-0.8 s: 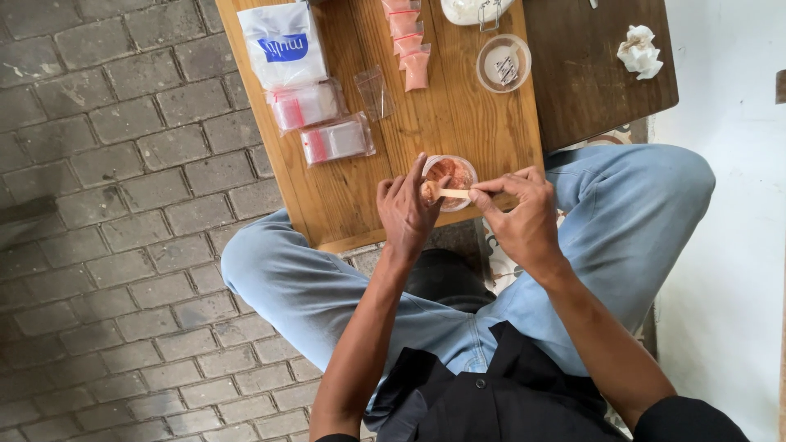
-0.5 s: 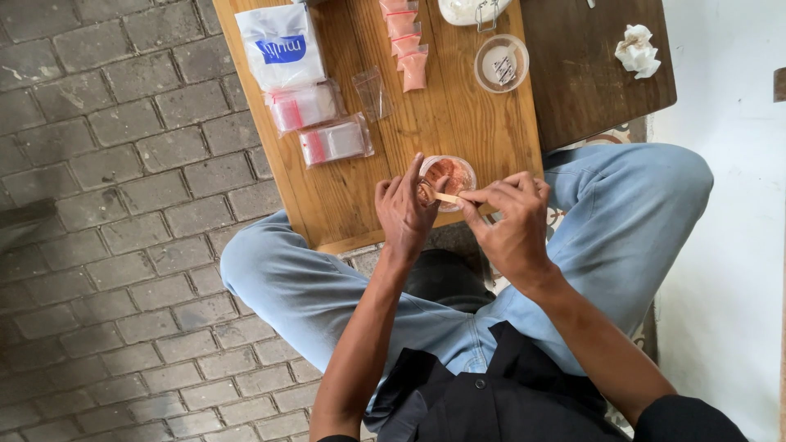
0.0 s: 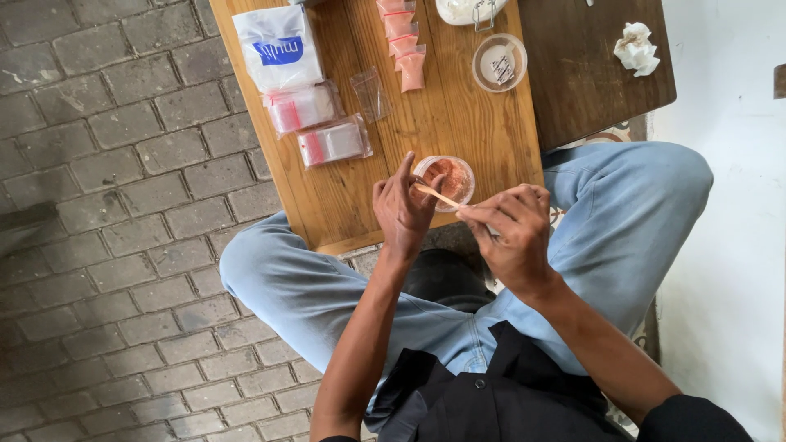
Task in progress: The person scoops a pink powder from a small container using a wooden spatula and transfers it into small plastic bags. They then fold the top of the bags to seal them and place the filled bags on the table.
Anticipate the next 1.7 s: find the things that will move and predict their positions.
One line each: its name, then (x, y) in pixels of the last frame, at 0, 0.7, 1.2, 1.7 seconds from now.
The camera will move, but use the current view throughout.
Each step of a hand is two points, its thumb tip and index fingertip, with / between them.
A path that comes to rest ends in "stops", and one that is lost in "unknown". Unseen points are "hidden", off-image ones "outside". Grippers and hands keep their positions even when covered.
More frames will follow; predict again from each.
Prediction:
small wooden spatula: (441, 198) (448, 187) (452, 192) (477, 181)
small clear plastic bag: (418, 193) (401, 184) (408, 184) (414, 189)
left hand: (445, 176)/(410, 151) (425, 169)/(391, 146) (433, 172)/(399, 146) (436, 177)/(409, 153)
right hand: (459, 211)/(460, 213) (450, 196)/(451, 190) (464, 193)/(466, 188) (502, 182)/(507, 176)

